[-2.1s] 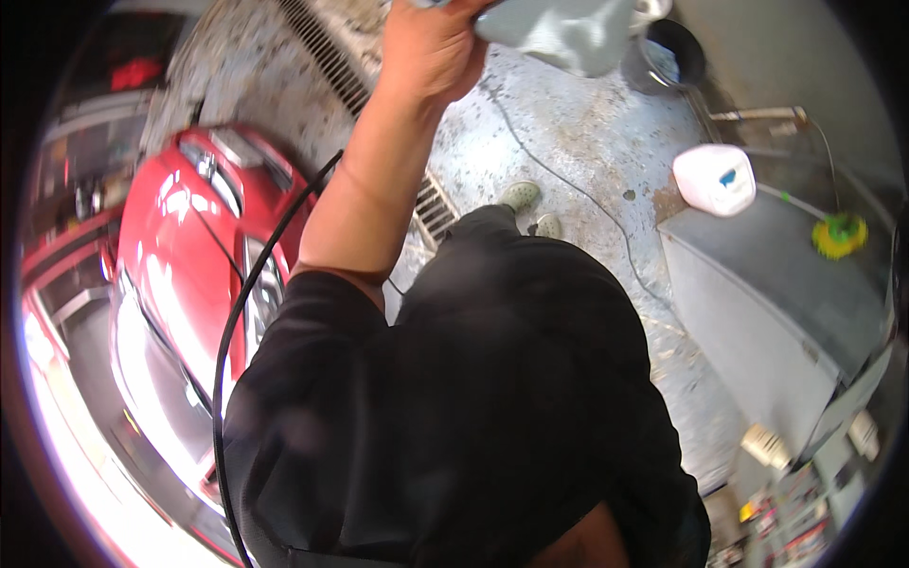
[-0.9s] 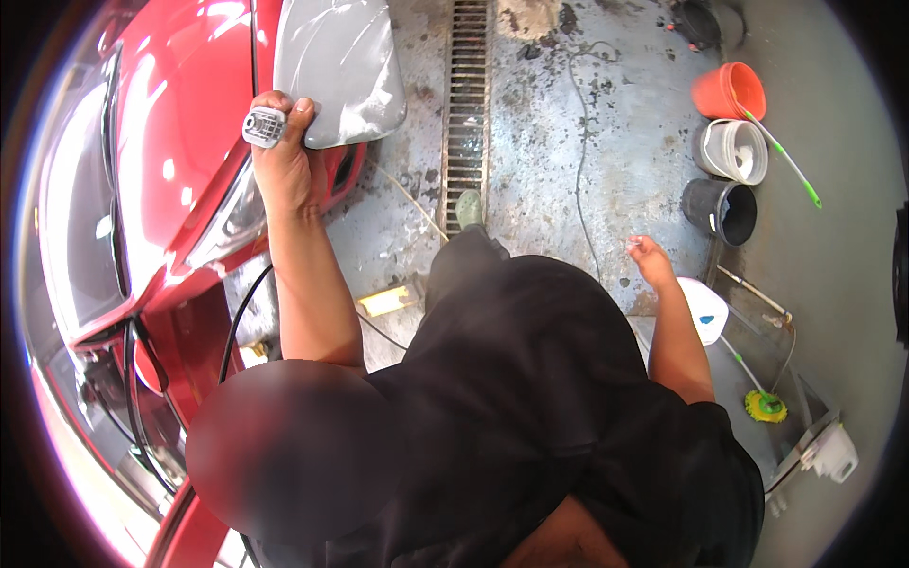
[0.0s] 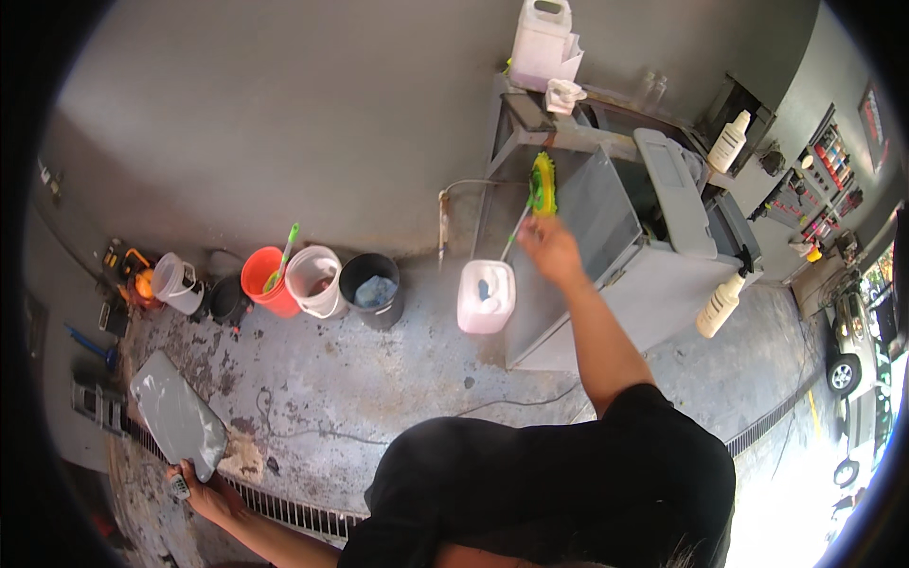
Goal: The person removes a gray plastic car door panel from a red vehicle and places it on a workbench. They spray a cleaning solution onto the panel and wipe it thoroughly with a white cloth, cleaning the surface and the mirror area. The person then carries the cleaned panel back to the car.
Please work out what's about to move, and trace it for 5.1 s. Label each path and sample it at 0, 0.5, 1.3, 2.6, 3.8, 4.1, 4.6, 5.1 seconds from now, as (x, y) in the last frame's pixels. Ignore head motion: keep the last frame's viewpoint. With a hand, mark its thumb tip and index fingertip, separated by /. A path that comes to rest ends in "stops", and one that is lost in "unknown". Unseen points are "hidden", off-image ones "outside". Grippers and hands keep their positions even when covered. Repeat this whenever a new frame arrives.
gray sun visor with mirror: (179, 415) (219, 237) (490, 110) (675, 282) (652, 304) (634, 324) (630, 334) (620, 338)
white cleaning sponge: (564, 91) (564, 91) (508, 140) (713, 282) (671, 286) (689, 276) (734, 278) (715, 289)
left hand: (179, 462)/(179, 462) (196, 292)/(189, 294) (432, 143)/(419, 132) (631, 273)/(615, 250) (560, 349)/(547, 327) (550, 363)/(540, 341) (530, 373)/(518, 355) (532, 375)/(522, 357)
right hand: (523, 239)/(530, 229) (567, 95)/(584, 86) (528, 182)/(547, 157) (691, 299)/(694, 280) (661, 301)/(671, 275) (675, 291)/(675, 266) (705, 290)/(714, 269) (694, 300)/(702, 280)

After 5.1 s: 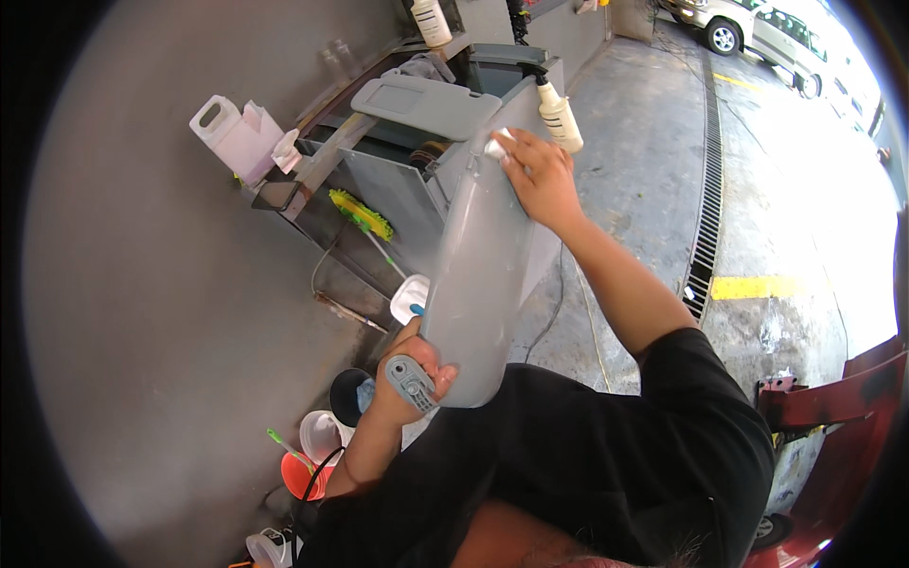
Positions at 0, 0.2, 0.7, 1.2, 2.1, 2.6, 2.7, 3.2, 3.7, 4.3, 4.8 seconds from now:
gray sun visor with mirror: (477, 267) (477, 266) (449, 278) (471, 302) (429, 219) (348, 279) (330, 294) (345, 346) (340, 318) (360, 321) (427, 330)
white cleaning sponge: (497, 143) (486, 132) (497, 222) (480, 178) (445, 244) (424, 286) (420, 294) (274, 255) hidden hidden hidden
left hand: (455, 367)/(430, 368) (455, 375)/(429, 375) (426, 378)/(400, 381) (447, 380)/(417, 378) (435, 340)/(444, 328) (326, 351)/(345, 308) (327, 349)/(340, 315) (332, 370)/(341, 336) (326, 373)/(336, 342) (344, 364)/(355, 333) (396, 375)/(411, 337)
right hand: (505, 163)/(491, 144) (499, 150)/(485, 129) (503, 243)/(496, 218) (481, 210)/(468, 190) (456, 239)/(448, 213) (406, 289)/(408, 257) (427, 277)/(428, 253) (298, 291)/(279, 260) (292, 252)/(273, 218) (331, 278)/(321, 242) (379, 200)/(400, 187)

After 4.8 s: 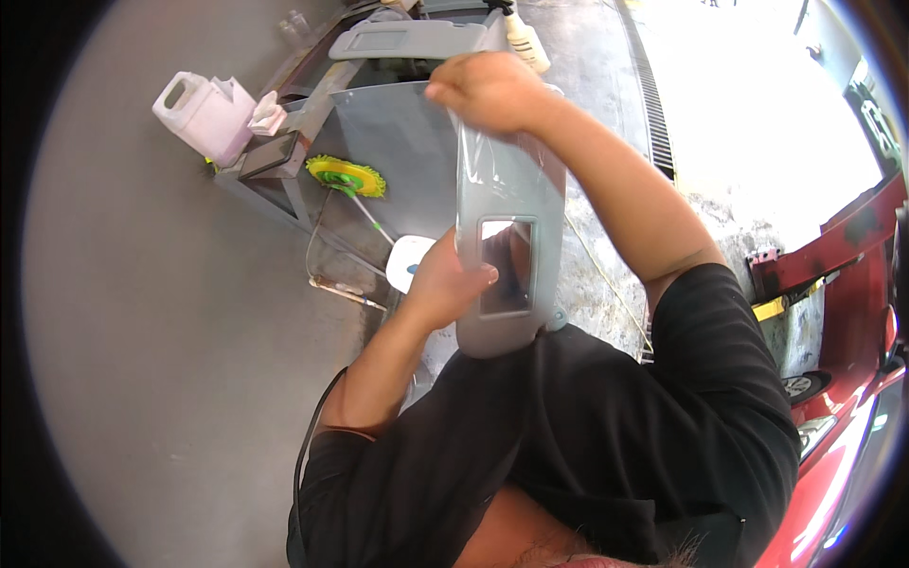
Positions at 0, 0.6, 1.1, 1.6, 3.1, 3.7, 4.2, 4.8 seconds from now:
gray sun visor with mirror: (507, 210) (567, 184) (567, 188) (594, 207) (567, 118) (482, 92) (402, 124) (320, 176)
white cleaning sponge: hidden (593, 99) (601, 184) (575, 168) (634, 193) (641, 166) (600, 57) (421, 141)
left hand: (488, 271)/(488, 228) (553, 237)/(552, 201) (567, 234)/(560, 202) (586, 236)/(584, 204) (566, 136)/(555, 125) (504, 109)/(490, 97) (421, 136)/(445, 117) (358, 164)/(387, 132)
right hand: (445, 81)/(451, 77) (596, 128)/(596, 87) (612, 205)/(604, 197) (602, 177)/(590, 178) (641, 212)/(638, 211) (643, 171)/(647, 148) (588, 62)/(595, 49) (422, 147)/(421, 123)

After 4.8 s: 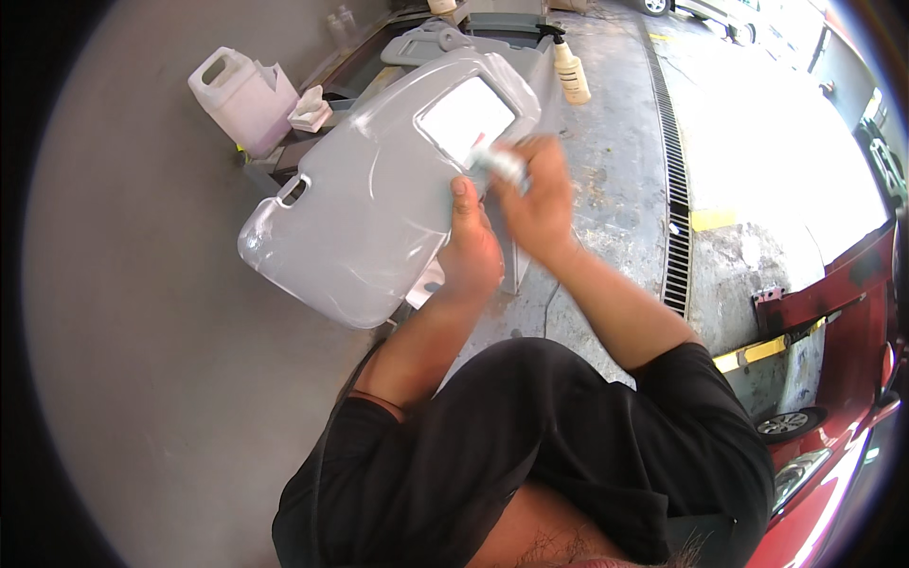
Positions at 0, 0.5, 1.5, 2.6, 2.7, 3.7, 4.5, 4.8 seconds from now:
gray sun visor with mirror: (391, 185) (407, 172) (556, 156) (614, 177) (617, 171) (579, 189) (564, 226) (589, 254)
white cleaning sponge: (500, 165) (541, 143) (710, 129) hidden hidden (691, 192) (708, 225) (661, 235)
left hand: (441, 179)/(464, 150) (446, 191)/(473, 158) (533, 202)/(549, 171) (621, 246)/(599, 216) (629, 247)/(606, 216) (567, 220)/(568, 207) (539, 200)/(556, 196) (567, 208)/(592, 211)
right hand: (500, 171)/(503, 146) (537, 154)/(545, 136) (704, 136)/(709, 117) (663, 170)/(651, 161) (665, 162)/(653, 154) (690, 194)/(688, 175) (704, 242)/(705, 195) (665, 240)/(669, 214)

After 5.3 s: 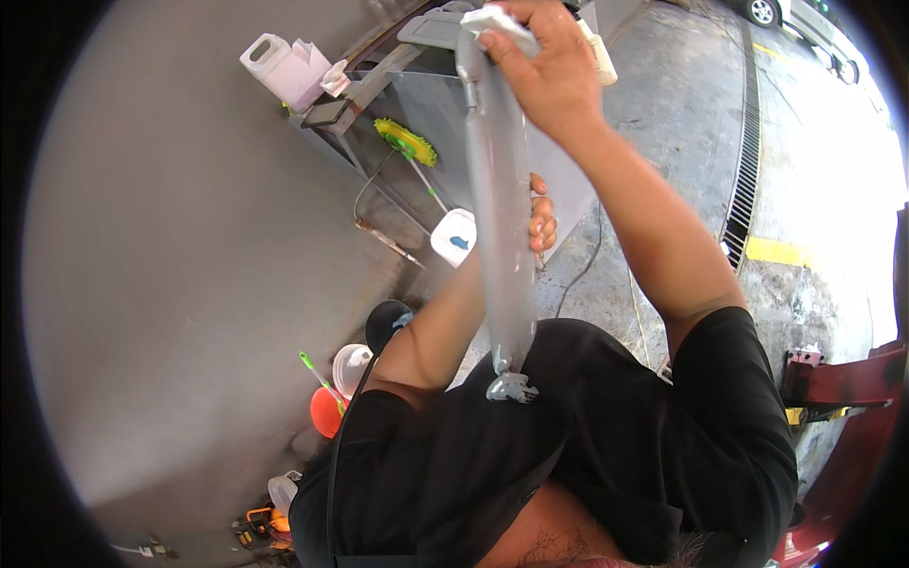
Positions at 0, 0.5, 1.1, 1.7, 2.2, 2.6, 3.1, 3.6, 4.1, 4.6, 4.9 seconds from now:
gray sun visor with mirror: (501, 199) (484, 217) (475, 210) (499, 211) (490, 207) (434, 222) (413, 215) (387, 204) (363, 190) (360, 175) (345, 200)
white cleaning sponge: (497, 28) (458, 133) (461, 250) (496, 95) (497, 129) (474, 309) (433, 204) (388, 176) (456, 240) (370, 251) (434, 256)
left hand: (496, 188)/(543, 188) (487, 206)/(530, 203) (488, 196)/(537, 204) (512, 197)/(561, 209) (508, 201)/(554, 214) (456, 192)/(491, 198) (425, 171)/(453, 174) (405, 162)/(410, 163) (377, 142)/(382, 139) (376, 135)/(382, 131) (391, 131)/(397, 127)
right hand: (489, 42)/(498, 17) (474, 144)/(453, 120) (487, 240)/(474, 229) (515, 111)/(504, 96) (515, 143)/(501, 129) (500, 309)/(482, 306) (456, 214)/(432, 204) (405, 191)/(379, 178) (466, 248)/(448, 236) (386, 255)/(363, 243) (452, 252)/(433, 247)

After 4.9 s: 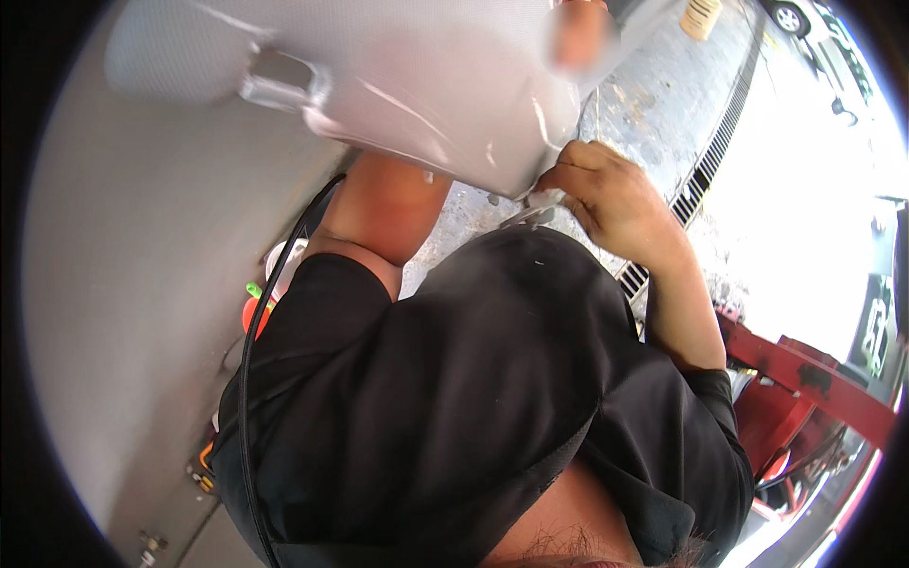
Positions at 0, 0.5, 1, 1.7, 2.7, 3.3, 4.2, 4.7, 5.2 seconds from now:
gray sun visor with mirror: (384, 64) (653, 95) (780, 191) (807, 238) (791, 208) (798, 226) (800, 222) (791, 189) (781, 150)
white cleaning sponge: (545, 197) (729, 221) (798, 261) (815, 281) (784, 256) (800, 245) (826, 189) (854, 130) (873, 218)
left hand: outside (670, 46)/(691, 58) (783, 163)/(793, 180) (817, 211)/(813, 231) (811, 190)/(796, 163) (809, 205)/(807, 183) (791, 220)/(812, 183) (770, 191)/(795, 158) (751, 138)/(776, 120)
right hand: (574, 200)/(550, 186) (739, 224)/(739, 208) (802, 268)/(804, 252) (821, 289)/(822, 271) (790, 262)/(787, 251) (792, 259)/(802, 247) (823, 206)/(829, 190) (852, 140)/(857, 130) (875, 221)/(880, 215)

